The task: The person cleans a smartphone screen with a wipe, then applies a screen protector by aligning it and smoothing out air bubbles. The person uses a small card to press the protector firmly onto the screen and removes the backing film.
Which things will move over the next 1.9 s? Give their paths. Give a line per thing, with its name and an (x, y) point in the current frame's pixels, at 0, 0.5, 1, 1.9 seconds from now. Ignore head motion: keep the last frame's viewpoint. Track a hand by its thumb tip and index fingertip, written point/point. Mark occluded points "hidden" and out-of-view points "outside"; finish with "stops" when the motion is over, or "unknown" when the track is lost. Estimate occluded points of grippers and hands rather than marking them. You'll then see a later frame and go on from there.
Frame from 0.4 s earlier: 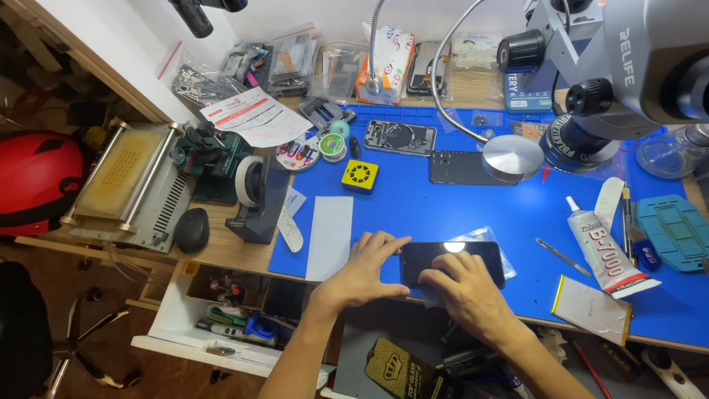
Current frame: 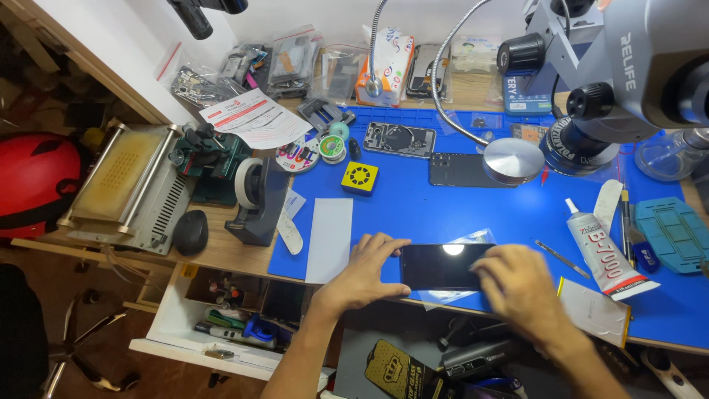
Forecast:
black smartphone: (449, 267) (453, 265) (454, 240) (421, 245)
left hand: (408, 291)/(412, 243) (420, 294)/(413, 244) (450, 267)/(413, 215) (433, 239)/(443, 215)
right hand: (479, 274)/(478, 268) (465, 291)/(462, 244) (456, 274)/(466, 238) (456, 236)/(422, 243)

